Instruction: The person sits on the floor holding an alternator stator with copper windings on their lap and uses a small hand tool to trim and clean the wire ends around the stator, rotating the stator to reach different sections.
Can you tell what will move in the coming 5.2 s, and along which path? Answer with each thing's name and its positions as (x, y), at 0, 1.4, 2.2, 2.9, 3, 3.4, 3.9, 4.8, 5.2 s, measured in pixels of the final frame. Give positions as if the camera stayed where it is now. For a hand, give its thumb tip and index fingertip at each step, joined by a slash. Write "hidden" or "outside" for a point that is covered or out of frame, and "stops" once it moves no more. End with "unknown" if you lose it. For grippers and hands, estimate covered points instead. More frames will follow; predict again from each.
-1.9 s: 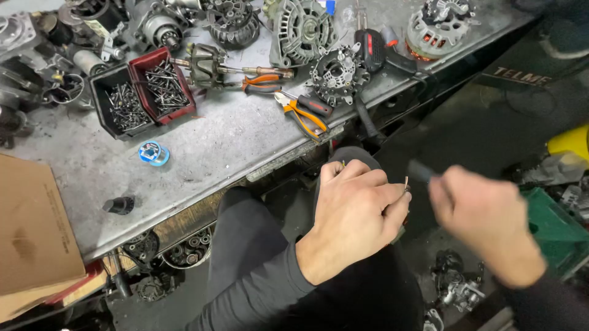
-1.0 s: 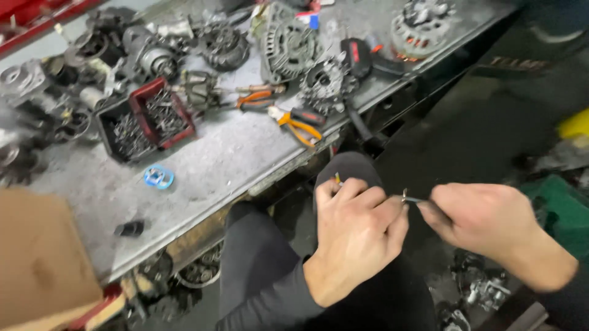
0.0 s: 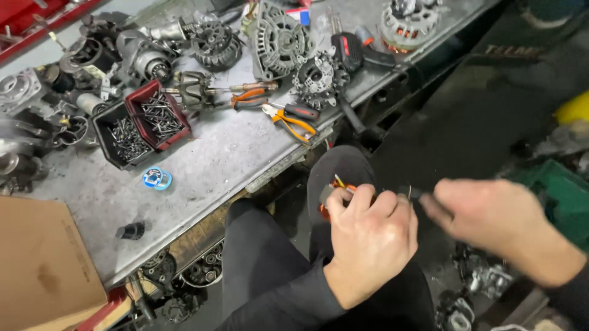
alternator stator with copper windings: (359, 213) (370, 208) (342, 202) (359, 205) (362, 206) (363, 207) (360, 209) (366, 215) (366, 214)
flat blue-grey scraping blade: (418, 194) (416, 183) (398, 216) (386, 128) (374, 159) (379, 161) (370, 146) (380, 178) (370, 163)
left hand: (410, 207)/(401, 212) (358, 186)/(356, 179) (338, 169)/(340, 162) (357, 170)/(361, 161) (359, 172)/(364, 165) (358, 172)/(364, 164) (356, 174)/(362, 168) (362, 179)/(363, 177) (357, 180)/(359, 172)
right hand: (421, 201)/(456, 203) (419, 200)/(399, 183) (378, 223)/(397, 213) (391, 137)/(395, 129) (378, 168)/(383, 156) (383, 162)/(412, 159) (378, 149)/(410, 153) (375, 181)/(406, 181) (376, 167)/(407, 174)

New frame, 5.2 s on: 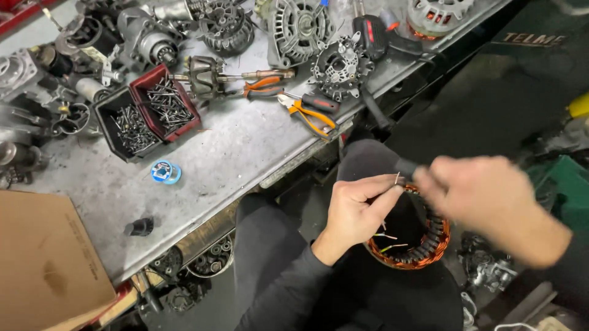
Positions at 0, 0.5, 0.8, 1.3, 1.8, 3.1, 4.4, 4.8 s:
alternator stator with copper windings: (407, 227) (407, 231) (405, 233) (405, 234) (406, 234) (400, 229) (370, 246) (374, 249)
flat blue-grey scraping blade: (410, 168) (405, 174) (406, 187) (404, 184) (407, 184) (445, 201) (387, 203) (390, 193)
left hand: (399, 188)/(401, 179) (391, 194)/(397, 186) (391, 194)/(397, 185) (392, 196)/(398, 183) (392, 194)/(399, 184) (382, 200)/(385, 184) (371, 213)/(382, 209) (375, 215)/(385, 212)
right hand: (417, 174)/(452, 183) (411, 179)/(445, 187) (402, 192)/(436, 192) (408, 188)/(436, 187) (403, 189)/(436, 189) (443, 210)/(429, 196) (389, 199)/(409, 197) (401, 169)/(431, 173)

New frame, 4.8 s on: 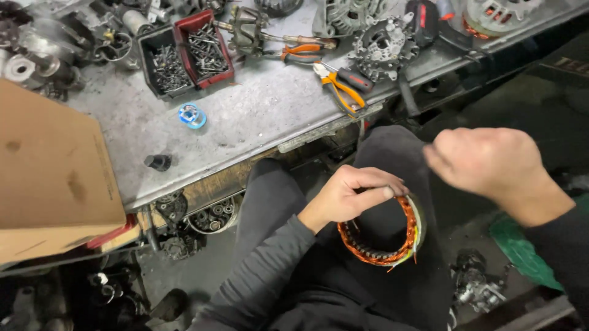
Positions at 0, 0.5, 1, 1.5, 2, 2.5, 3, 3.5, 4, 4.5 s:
alternator stator with copper windings: (380, 225) (378, 221) (385, 223) (390, 231) (390, 230) (388, 233) (390, 232) (389, 230) (387, 228) (390, 224)
flat blue-grey scraping blade: (409, 174) (416, 161) (418, 162) (424, 166) (425, 166) (419, 175) (420, 172) (426, 168) stops
left hand: (388, 193)/(399, 192) (388, 184)/(398, 181) (401, 188)/(403, 182) (407, 195)/(408, 190) (406, 194)/(408, 189) (405, 196)/(405, 191) (405, 197)/(408, 189) (407, 196)/(409, 189) (404, 193)/(406, 187) (405, 189)/(407, 184)
right hand: (425, 152)/(456, 160) (426, 166)/(448, 170) (426, 167)/(456, 181) (433, 173)/(463, 191) (435, 177)/(462, 188) (426, 183)/(453, 196) (429, 178)/(455, 191) (431, 179)/(457, 191) (431, 175)/(460, 189) (434, 174)/(465, 185)

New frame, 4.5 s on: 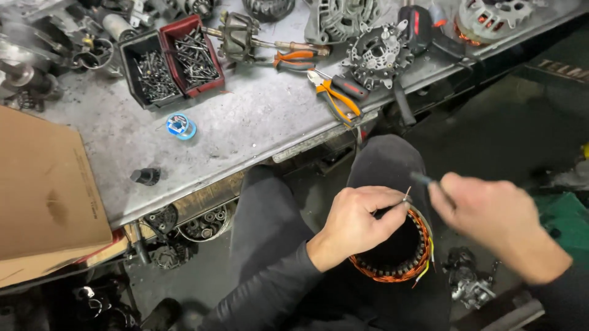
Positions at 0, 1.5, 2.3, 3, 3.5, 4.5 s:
alternator stator with copper windings: (390, 242) (395, 244) (388, 235) (416, 189) (416, 191) (411, 201)
flat blue-grey scraping blade: (423, 179) (449, 208) hidden hidden hidden (469, 141)
left hand: (405, 206)/(406, 200) (407, 207)/(418, 198) (392, 187)/(400, 183) (434, 143)/(441, 143) (442, 146)/(447, 145) (445, 162)/(448, 162)
right hand: (431, 187)/(461, 199) (450, 215)/(437, 230) (391, 287)/(437, 215) (405, 229)/(475, 182) (491, 201)/(506, 168) (471, 146)/(510, 154)

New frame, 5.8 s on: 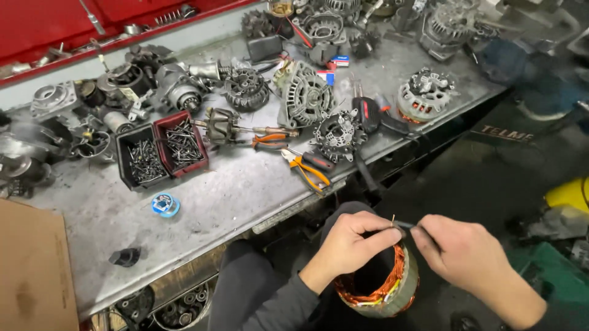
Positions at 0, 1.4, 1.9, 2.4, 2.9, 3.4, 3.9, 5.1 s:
alternator stator with copper windings: (377, 274) (353, 234) (367, 243) (357, 233) (357, 232) (353, 228) (349, 223) (351, 217)
flat blue-grey scraping blade: (408, 226) (409, 236) (416, 242) (414, 234) (414, 232) (407, 229) (423, 226) (423, 199)
left hand: (396, 235)/(398, 230) (344, 219)/(353, 206) (384, 245)/(385, 220) (333, 258)/(336, 241) (339, 251)/(336, 235) (350, 246)/(337, 222) (384, 246)/(373, 213) (388, 224)/(382, 212)
right hand: (413, 229)/(428, 231) (375, 257)/(389, 225) (382, 252)/(395, 226) (380, 246)/(391, 225) (380, 244)/(391, 223) (373, 239)/(385, 221) (411, 232)/(400, 220) (421, 209)/(419, 208)

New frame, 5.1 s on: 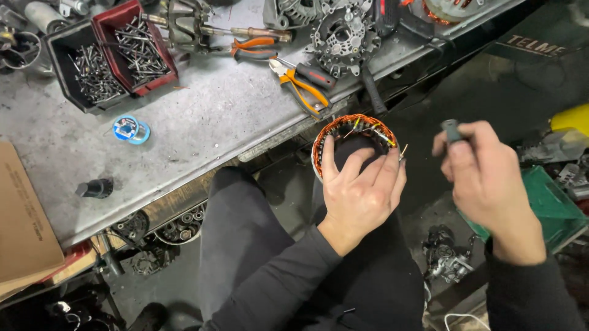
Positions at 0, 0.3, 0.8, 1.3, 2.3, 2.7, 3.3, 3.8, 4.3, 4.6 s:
alternator stator with copper windings: (354, 154) (356, 153) (356, 153) (359, 155) (360, 157) (361, 158) (362, 162) (364, 158) (366, 158) (367, 153)
flat blue-grey scraping blade: (452, 132) (420, 152) (434, 141) (418, 158) (418, 166) (419, 159) (429, 149) (437, 150) (436, 139) (438, 154)
left hand: (402, 163)/(396, 149) (403, 163)/(398, 151) (404, 166)/(399, 153) (405, 169)/(403, 157) (406, 174)/(403, 161) (406, 176)/(404, 164) (407, 174)/(406, 165) (409, 173)/(409, 163) (410, 174)/(409, 163) (401, 190)/(408, 160)
right hand: (448, 145)/(443, 144) (426, 165)/(440, 170) (432, 158)/(456, 175) (426, 163)/(451, 179) (427, 163)/(452, 181) (423, 168)/(444, 185) (429, 165)/(447, 182) (432, 163)/(449, 184) (434, 149)/(443, 168) (413, 164)/(415, 151)

